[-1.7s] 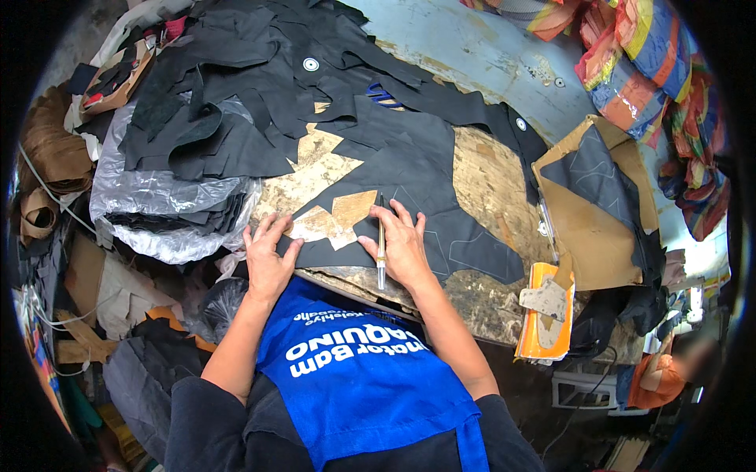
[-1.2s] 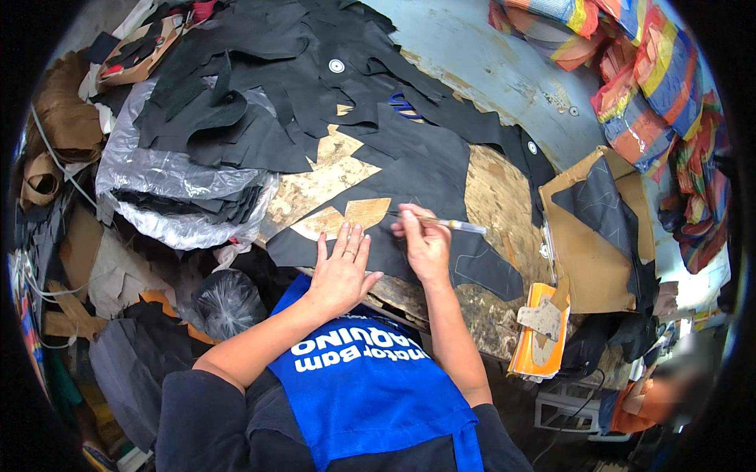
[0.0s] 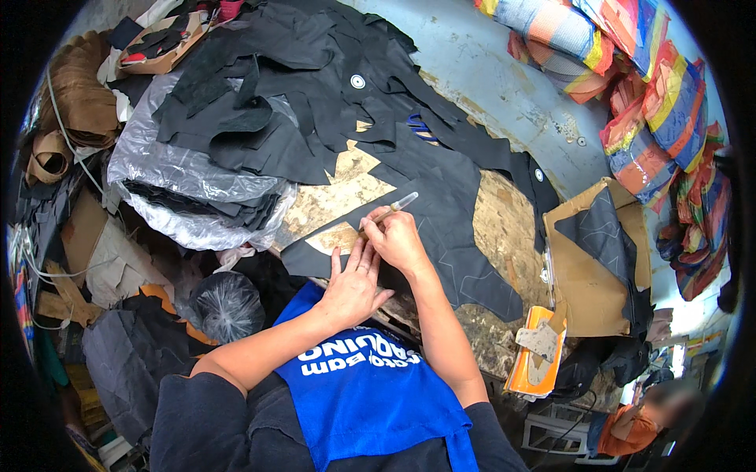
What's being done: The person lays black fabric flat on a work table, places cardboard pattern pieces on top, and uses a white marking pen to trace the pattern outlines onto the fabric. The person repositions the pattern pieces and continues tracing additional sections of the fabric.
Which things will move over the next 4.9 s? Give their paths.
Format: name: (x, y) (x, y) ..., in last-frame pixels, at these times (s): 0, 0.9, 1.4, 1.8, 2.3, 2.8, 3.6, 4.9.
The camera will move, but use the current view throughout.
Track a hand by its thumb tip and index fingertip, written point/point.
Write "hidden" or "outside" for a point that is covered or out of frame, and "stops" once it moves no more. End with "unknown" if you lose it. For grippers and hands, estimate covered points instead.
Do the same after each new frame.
marking pen with clear cap: (392, 209) (444, 205) (394, 242) (348, 240) (362, 233) (400, 252) (440, 233) (497, 297)
wing-shaped cardboard pattern: (339, 237) (365, 239) (359, 241) (367, 229) (362, 230) (358, 237) (365, 235) (327, 203)
left hand: (389, 292)/(374, 249) (382, 232)/(376, 216) (381, 209)/(369, 232) (376, 206)/(370, 215) (376, 206)/(367, 218) (377, 206)/(369, 213) (351, 249)/(348, 203) (318, 225)/(294, 213)
right hand: (365, 221)/(369, 222) (415, 203)/(413, 211) (381, 251)/(387, 252) (315, 242)/(317, 237) (334, 245)/(337, 244) (368, 260)/(370, 261) (409, 218)/(405, 222) (470, 279)/(467, 280)

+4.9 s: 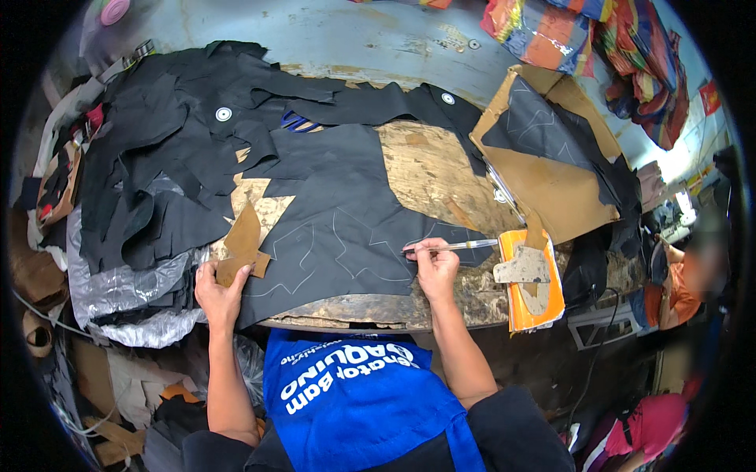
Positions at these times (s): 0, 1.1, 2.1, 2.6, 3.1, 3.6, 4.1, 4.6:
marking pen with clear cap: (455, 247) (406, 310) (463, 236) (438, 256) (450, 268) (445, 269) (420, 241) (376, 235)
wing-shaped cardboard pattern: (242, 247) (324, 278) (526, 257) stops
rectangular cardboard strip pattern: hidden (469, 216) (459, 216) (401, 223) (431, 239) (425, 236) (383, 209) (324, 233)
black fabric piece with traced outlines: (343, 250) (343, 250) (316, 285) (320, 278) (327, 274) (329, 268) (328, 279) (340, 287)
left hand: (247, 269)/(222, 270) (322, 307)/(308, 304) (250, 341)/(239, 319) (285, 218)/(281, 205) (297, 195)/(307, 190) (294, 198)/(305, 190) (287, 240)/(281, 199) (310, 258)/(310, 237)
right hand: (416, 242)/(415, 245) (360, 291)/(370, 264) (466, 227)/(472, 214) (401, 235)/(408, 216) (428, 247)/(436, 235) (422, 249)/(433, 237) (387, 221)/(394, 206) (356, 219)/(354, 208)

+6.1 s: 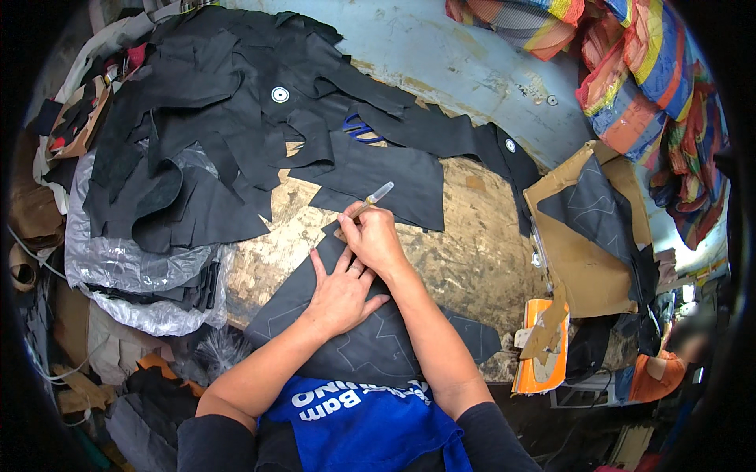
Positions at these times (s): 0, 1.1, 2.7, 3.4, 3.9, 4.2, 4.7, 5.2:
marking pen with clear cap: (366, 203) (441, 248) (430, 257) (432, 255) (433, 256) (434, 252) (451, 266) (453, 265)
rectangular cardboard strip pattern: (345, 236) (366, 247) (369, 253) (373, 252) (373, 252) (373, 253) (359, 257) (351, 285)
left hand: (383, 299)/(375, 260) (381, 297)/(374, 258) (371, 226)/(368, 221) (365, 267)/(367, 249) (364, 266)/(366, 249) (364, 268)/(366, 250) (360, 304)/(361, 271) (360, 338)/(348, 292)
right hand: (342, 215)/(346, 217) (407, 258)/(409, 261) (393, 263)/(395, 262) (401, 263)/(400, 264) (404, 262)/(403, 266) (406, 259)/(406, 264) (424, 246)/(417, 238) (427, 245)/(417, 238)

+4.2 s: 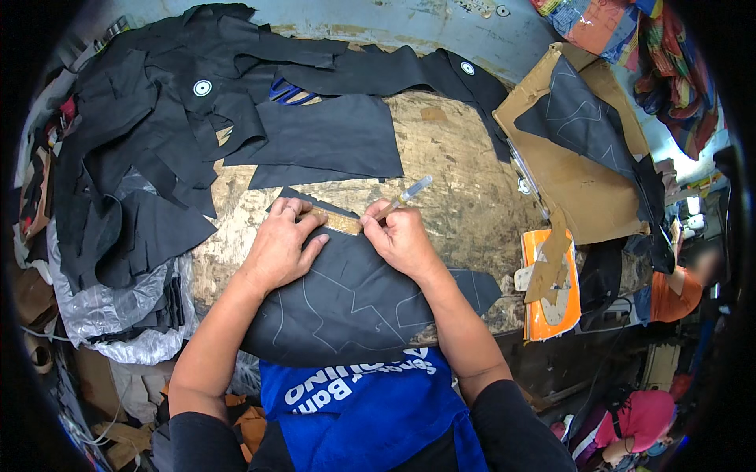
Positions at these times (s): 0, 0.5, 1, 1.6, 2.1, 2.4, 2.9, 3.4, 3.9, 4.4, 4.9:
marking pen with clear cap: (397, 202) (421, 214) (424, 212) (420, 208) (422, 210) (407, 215) (373, 213) (329, 195) (296, 184) (303, 173) (418, 226)
rectangular cardboard strip pattern: (330, 219) (317, 229) (315, 261) (314, 244) (313, 238) (316, 237) (309, 233) (303, 230) (295, 227) (296, 227) (318, 234)
left hand: (323, 239)/(321, 219) (330, 279)/(323, 243) (340, 315)/(315, 268) (343, 305)/(312, 253) (343, 298)/(311, 248) (344, 295)/(314, 244) (354, 310)/(324, 249) (358, 313)/(334, 244) (362, 303)/(337, 249) stops
right hand: (366, 217)/(369, 222) (384, 198)/(375, 191) (387, 196)/(376, 190) (385, 195)/(373, 190) (385, 196)/(375, 190) (363, 231)/(358, 227) (344, 247)/(346, 243) (313, 235)/(316, 229) (279, 222)/(285, 220) (285, 206)/(289, 203) (372, 238)/(374, 238)

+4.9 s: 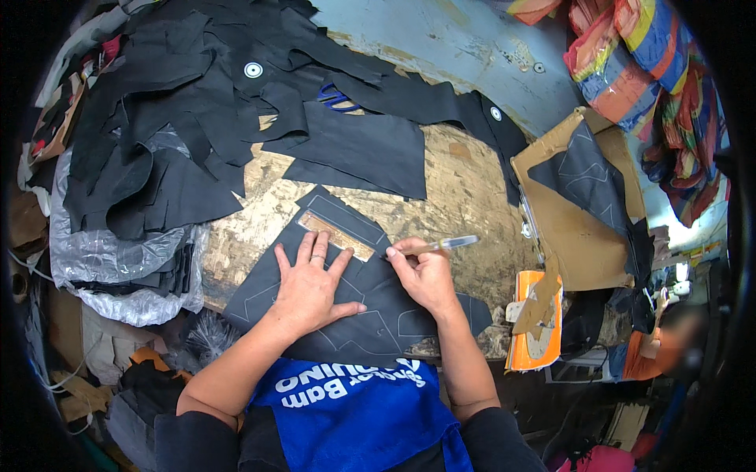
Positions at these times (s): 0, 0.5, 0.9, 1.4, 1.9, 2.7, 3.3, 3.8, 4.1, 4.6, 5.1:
marking pen with clear cap: (432, 247) (400, 262) (436, 248) (390, 214) (383, 214) (376, 210) (372, 208) (368, 213) (389, 211) (385, 210) (449, 295)
rectangular cardboard strip pattern: (337, 236) (333, 235) (336, 236) (314, 274) (314, 270) (292, 248) (262, 215) (262, 214) (262, 215) (266, 217) (296, 225)
left hand: (361, 310)/(348, 250) (355, 305)/(345, 248) (351, 301)/(343, 248) (335, 335)/(322, 290) (302, 296)/(270, 243) (265, 249)/(266, 245) (236, 231)/(238, 228) (236, 231)/(239, 227) (235, 231)/(238, 228) (239, 231)/(242, 228) (266, 236)/(265, 231)
right hand: (388, 249)/(390, 250) (360, 259)/(362, 257) (387, 250)/(389, 251) (342, 217)/(342, 218) (337, 210)/(336, 213) (334, 213)/(335, 214) (331, 212)/(331, 214) (328, 218)/(331, 218) (346, 204)/(345, 207) (344, 205)/(346, 206) (438, 266)/(450, 251)

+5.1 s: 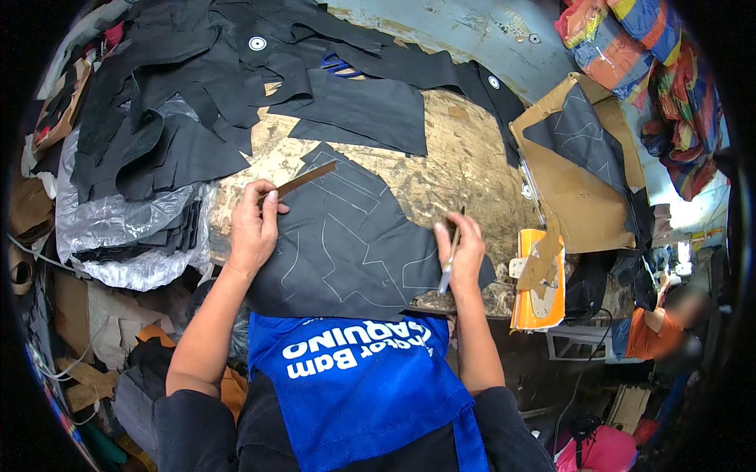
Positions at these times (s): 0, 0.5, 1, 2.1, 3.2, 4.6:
marking pen with clear cap: (452, 250) (474, 235) hidden hidden (453, 283) (446, 277)
rectangular cardboard strip pattern: (301, 181) (324, 137) (253, 175) (252, 183) (281, 209) (288, 200)
black fabric piece with traced outlines: (348, 245) (359, 214) stops
left hand: (272, 191)/(271, 187) (292, 151)/(292, 146) (235, 194)/(231, 191) (232, 195)/(228, 183) (256, 226)/(257, 208) (267, 209)/(261, 201)
right hand: (441, 221)/(452, 207) (474, 205)/(480, 194) (453, 326)/(460, 320) (488, 295)/(480, 290) (440, 265)/(454, 256) (444, 257)/(455, 251)

